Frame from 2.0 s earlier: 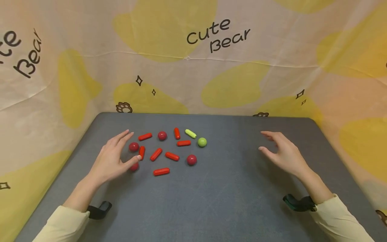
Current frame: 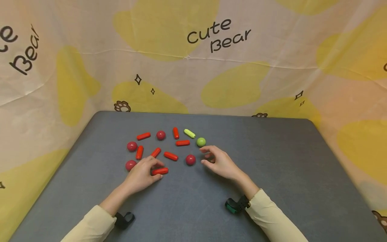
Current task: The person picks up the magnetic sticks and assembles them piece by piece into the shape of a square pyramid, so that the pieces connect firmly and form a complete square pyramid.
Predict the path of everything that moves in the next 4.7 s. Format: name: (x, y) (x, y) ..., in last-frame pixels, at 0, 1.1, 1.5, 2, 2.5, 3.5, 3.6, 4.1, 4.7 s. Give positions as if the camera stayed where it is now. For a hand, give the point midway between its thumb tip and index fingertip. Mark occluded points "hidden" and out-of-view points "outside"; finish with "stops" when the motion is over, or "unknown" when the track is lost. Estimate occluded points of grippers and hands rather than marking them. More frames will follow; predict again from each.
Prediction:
red magnetic stick: (160, 171) (160, 170) (159, 168) (164, 165) (176, 161) (205, 160) (205, 160) (210, 161) (208, 162)
red magnetic ball: (190, 160) (190, 160) (190, 159) (192, 159) (202, 157) (221, 160) stops
left hand: (161, 172) (160, 171) (160, 169) (165, 166) (177, 163) (204, 161) stops
right hand: (199, 157) (187, 157) (186, 159) (188, 159) (199, 157) (218, 160) (219, 160) (220, 161) (216, 163)

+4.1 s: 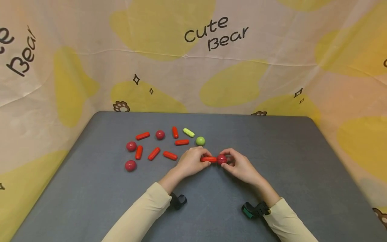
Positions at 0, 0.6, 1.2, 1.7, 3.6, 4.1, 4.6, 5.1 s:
red magnetic ball: (131, 165) (131, 165) (131, 165) (131, 165) (131, 166) (145, 164) (168, 163) (187, 162)
left hand: (208, 160) (206, 161) (203, 162) (185, 158) (131, 167) (144, 165) (168, 164) (186, 162)

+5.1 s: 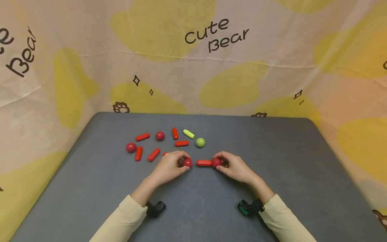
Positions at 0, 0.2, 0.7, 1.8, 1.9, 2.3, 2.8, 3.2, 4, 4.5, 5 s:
red magnetic stick: (204, 163) (204, 163) (204, 164) (211, 167) (212, 167) (215, 168) (217, 168) (221, 168) stops
red magnetic ball: (216, 163) (216, 163) (217, 163) (219, 179) (219, 180) (220, 182) (220, 182) (225, 182) stops
red magnetic ball: (187, 163) (190, 164) (192, 163) (205, 157) (207, 157) (212, 157) (214, 157) (218, 156) stops
red magnetic stick: (167, 155) (167, 155) (167, 155) (167, 155) (167, 155) (167, 155) (167, 155) (168, 156) (170, 157) (173, 158) (176, 158)
left hand: (187, 164) (190, 164) (191, 163) (205, 156) (206, 156) (211, 156) (209, 156) (194, 154) (173, 155) (174, 158) (176, 158)
right hand: (213, 163) (213, 163) (213, 163) (212, 170) (212, 170) (213, 168) (214, 168) (218, 168) stops

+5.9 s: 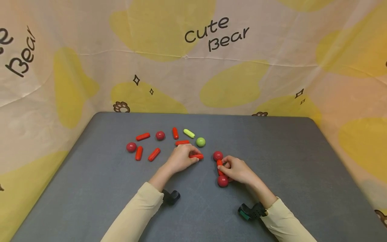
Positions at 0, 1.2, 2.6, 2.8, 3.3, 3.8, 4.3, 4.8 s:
red magnetic stick: (197, 157) (206, 157) (209, 156) (209, 157) (210, 156) (211, 156) (209, 156) (207, 156)
green magnetic ball: (201, 142) (201, 142) (201, 142) (201, 142) (200, 140) (201, 142) (197, 146) (193, 155)
left hand: (197, 157) (206, 156) (204, 148) (203, 143) (201, 140) (203, 143) (198, 146) (194, 154)
right hand: (217, 167) (219, 158) (217, 156) (218, 156) (219, 156) (219, 156) (218, 155) (216, 155)

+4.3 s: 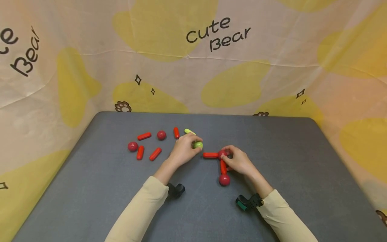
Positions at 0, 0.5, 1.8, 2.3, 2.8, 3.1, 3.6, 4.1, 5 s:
red magnetic stick: (223, 167) (221, 167) (219, 171) (211, 175) (207, 174) stops
red magnetic ball: (224, 180) (221, 180) (215, 182) (199, 178) (194, 174) stops
red magnetic ball: (223, 155) (220, 154) (223, 158) (222, 171) (220, 174) stops
red magnetic stick: (210, 155) (208, 155) (211, 155) (215, 159) (215, 160) stops
green magnetic ball: (198, 146) (194, 154) (201, 151) (210, 149) (213, 150) stops
left hand: (199, 145) (195, 154) (196, 155) (203, 177) (198, 176) (198, 176) (187, 163) (161, 147) (156, 153)
right hand: (219, 155) (217, 154) (217, 158) (218, 163) (214, 164) stops

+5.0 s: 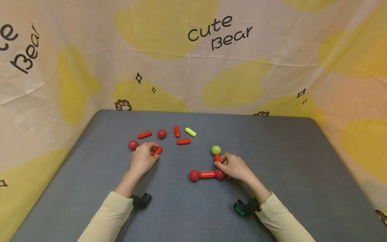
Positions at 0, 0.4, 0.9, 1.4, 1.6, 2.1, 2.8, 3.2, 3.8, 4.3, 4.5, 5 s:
red magnetic stick: (157, 153) (168, 153) (185, 147) (200, 150) (202, 152) stops
left hand: (156, 151) (166, 152) (184, 147) (199, 149) (201, 150) (203, 150) (204, 151) (204, 151) (187, 137) (163, 126) (161, 127) (161, 131)
right hand: (216, 165) (216, 165) (215, 165) (215, 165) (215, 165) (215, 166) (215, 150) stops

